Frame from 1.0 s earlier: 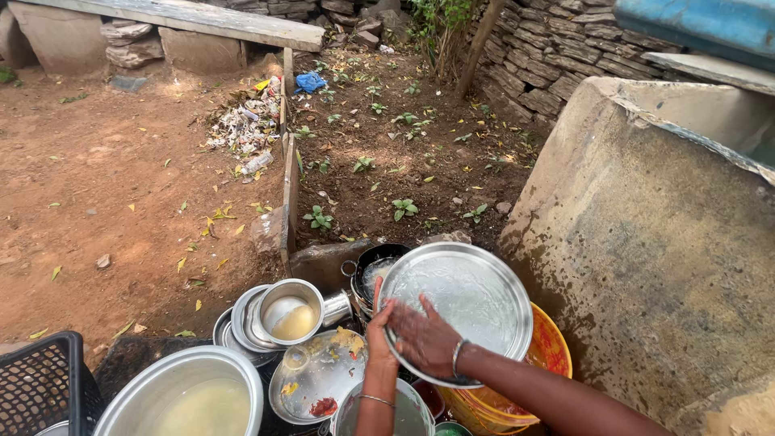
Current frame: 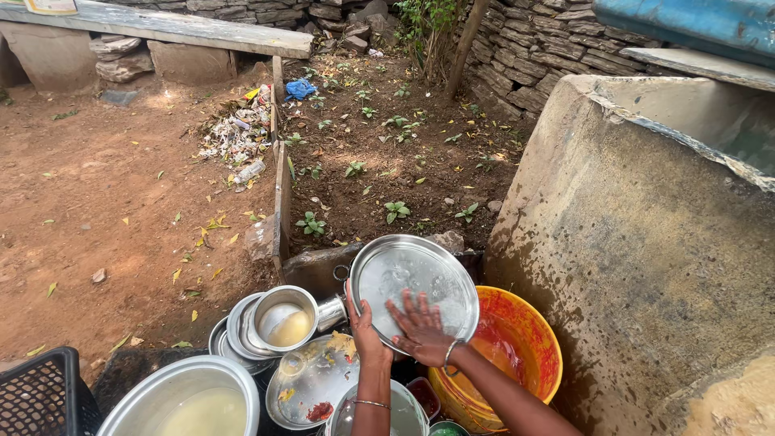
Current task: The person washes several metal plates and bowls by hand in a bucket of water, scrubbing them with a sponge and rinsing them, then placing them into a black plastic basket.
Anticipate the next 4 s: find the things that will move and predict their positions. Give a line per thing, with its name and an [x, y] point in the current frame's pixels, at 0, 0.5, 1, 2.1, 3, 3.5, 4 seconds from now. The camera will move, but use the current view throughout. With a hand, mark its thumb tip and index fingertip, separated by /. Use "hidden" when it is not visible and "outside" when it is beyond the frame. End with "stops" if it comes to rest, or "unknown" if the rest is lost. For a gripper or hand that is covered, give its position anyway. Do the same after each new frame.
large round steel plate: [414, 294] [436, 294] [429, 306] [419, 263] [444, 287] [444, 283] [487, 291]
left hand: [368, 299]/[353, 276] [407, 266]/[402, 237] [377, 288]/[372, 268] [396, 250]/[378, 261] [391, 258]/[400, 260] [394, 247]/[402, 255] [488, 245]/[489, 243]
right hand: [395, 342]/[406, 298] [525, 301]/[508, 302] [422, 319]/[449, 298] [501, 286]/[508, 282] [430, 234]/[428, 217] [514, 338]/[502, 329] [496, 216]/[486, 226]

